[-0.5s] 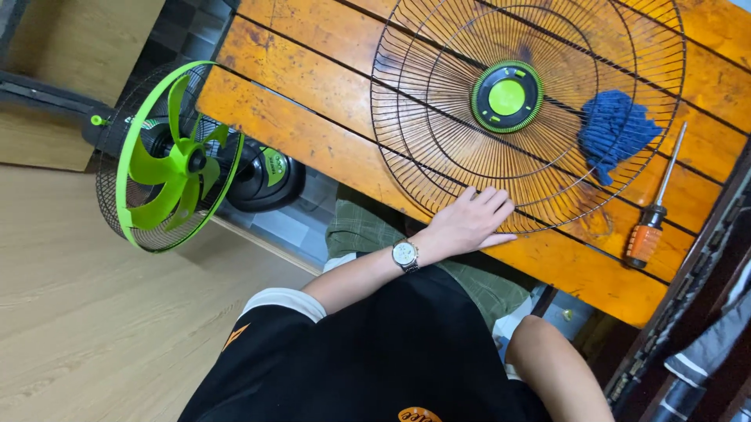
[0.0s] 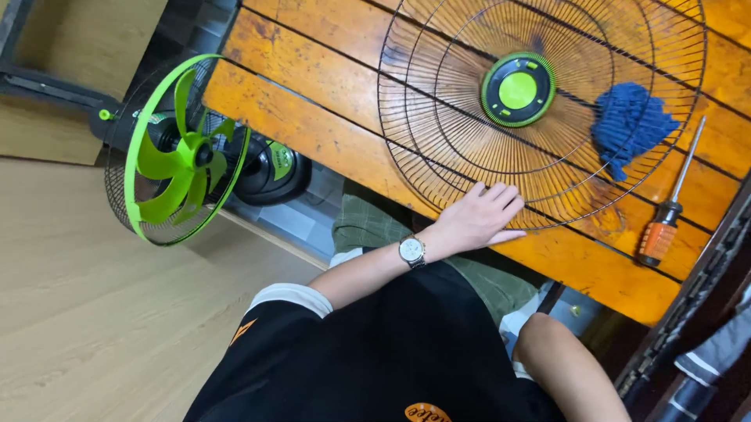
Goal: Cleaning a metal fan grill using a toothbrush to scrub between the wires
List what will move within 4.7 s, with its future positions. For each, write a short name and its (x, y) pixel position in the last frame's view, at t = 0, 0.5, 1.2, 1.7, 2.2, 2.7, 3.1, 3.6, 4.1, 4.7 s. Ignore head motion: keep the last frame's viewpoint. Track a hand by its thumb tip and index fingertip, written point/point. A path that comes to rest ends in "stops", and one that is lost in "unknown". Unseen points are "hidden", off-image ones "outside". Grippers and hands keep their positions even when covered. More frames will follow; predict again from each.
pale lavender toothbrush: hidden (615, 195) (532, 166) (553, 141) (540, 193) (559, 145) (552, 195) (550, 143) (549, 199) (531, 173)

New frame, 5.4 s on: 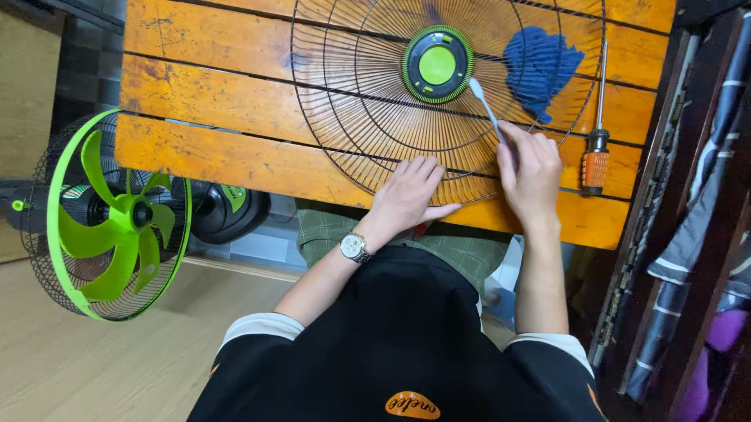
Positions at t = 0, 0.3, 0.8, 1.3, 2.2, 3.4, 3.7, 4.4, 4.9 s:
black wire fan grill with green hub: (438, 64) (430, 64) (421, 64) (420, 64) (420, 63) (420, 64) (418, 65) (423, 65) (430, 69)
pale lavender toothbrush: (494, 121) (465, 120) (435, 132) (434, 121) (445, 115) (458, 173) (450, 129) (465, 172) (471, 143)
left hand: (458, 208)/(442, 171) (435, 212)/(421, 175) (440, 210)/(425, 179) (438, 207)/(433, 174) (440, 203)/(429, 176) (439, 205)/(429, 178) (437, 207)/(430, 177) (437, 207)/(430, 179) (430, 208)/(419, 178)
right hand: (500, 145)/(499, 126) (470, 145)/(470, 128) (443, 154)/(440, 133) (447, 145)/(436, 125) (460, 138)/(449, 120) (466, 189)/(458, 178) (462, 151)/(454, 135) (477, 189)/(469, 177) (480, 167)/(472, 148)

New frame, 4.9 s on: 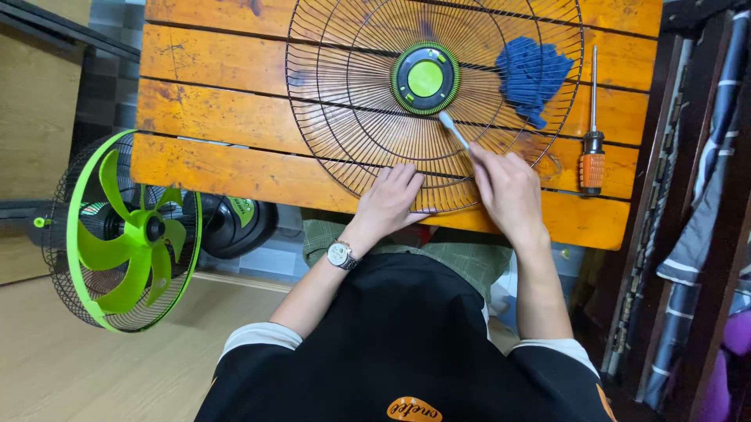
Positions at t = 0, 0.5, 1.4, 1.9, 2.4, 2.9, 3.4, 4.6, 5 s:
black wire fan grill with green hub: (425, 79) (415, 74) (414, 75) (418, 76) (422, 72) (402, 91) (384, 88) (281, 54) (287, 56)
pale lavender toothbrush: (467, 147) (441, 155) (503, 151) (581, 171) (590, 184) (501, 129) (383, 142) (335, 113) (337, 87)
left hand: (430, 211)/(418, 182) (432, 210)/(421, 184) (432, 209)/(422, 184) (448, 199)/(431, 200) (288, 183)/(290, 212) (143, 216)/(173, 227) (123, 207)/(165, 221) (82, 193)/(138, 213) (88, 200)/(144, 215)
right hand: (477, 169)/(468, 151) (455, 165)/(448, 156) (516, 171)/(506, 153) (581, 201)/(585, 184) (588, 209)/(579, 191) (511, 160)/(496, 137) (393, 162)/(397, 146) (351, 137)/(347, 131) (349, 119)/(342, 110)

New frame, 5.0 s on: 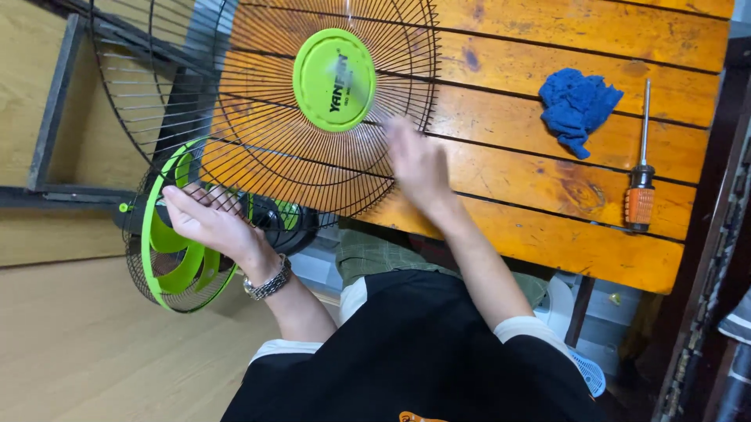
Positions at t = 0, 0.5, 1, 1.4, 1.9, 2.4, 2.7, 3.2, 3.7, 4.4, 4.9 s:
black wire fan grill with green hub: (333, 80) (339, 83) (365, 87) (531, 163) (539, 230) (530, 237) (519, 208) (427, 122) (415, 104) (402, 105) (417, 109)
pale lavender toothbrush: (375, 108) (388, 88) (401, 179) (536, 263) (605, 356) (617, 382) (630, 367) (491, 218) (434, 230) (442, 214) (433, 238)
left hand: (162, 188)/(202, 206) (162, 196)/(205, 212) (194, 193)/(226, 205) (412, 205)/(395, 199) (497, 319)/(473, 300) (486, 321)/(473, 310) (474, 298)/(464, 291) (415, 230)/(404, 222) (410, 208)/(402, 207) (407, 202)/(399, 175) (404, 199)/(399, 169)
right hand: (383, 136)/(379, 128) (396, 126)/(391, 119) (421, 201)/(415, 193) (530, 284)/(518, 279) (600, 364)/(583, 359) (604, 389)/(591, 380) (611, 372)/(613, 358) (488, 246)/(486, 236) (444, 250)/(443, 228) (453, 235)/(451, 230) (445, 251)/(441, 245)

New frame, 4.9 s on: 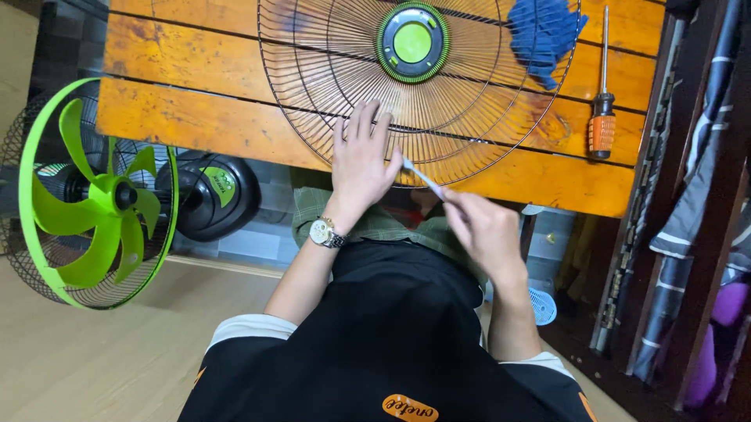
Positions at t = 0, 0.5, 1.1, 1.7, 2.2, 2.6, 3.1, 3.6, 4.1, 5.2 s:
black wire fan grill with green hub: (412, 42) (402, 38) (407, 35) (410, 31) (404, 29) (400, 30) (393, 23) (414, 36) (433, 43) (382, 31)
pale lavender toothbrush: (438, 190) (463, 181) (506, 138) (475, 153) (529, 152) (503, 149) (486, 150) (503, 163) (474, 195) (453, 161)
left hand: (397, 151)/(390, 117) (404, 141)/(386, 101) (406, 139)/(388, 102) (406, 138)/(391, 106) (403, 134)/(388, 103) (402, 132)/(387, 103) (403, 131)/(384, 102) (418, 141)/(404, 114) (428, 142)/(413, 109) (400, 131)/(379, 101)
right hand: (452, 202)/(447, 197) (480, 196)/(477, 184) (507, 159)/(505, 150) (487, 170)/(484, 162) (533, 174)/(537, 158) (485, 194)/(503, 159) (478, 166)/(484, 144) (501, 181)/(508, 159) (482, 210)/(479, 191) (460, 181)/(451, 167)

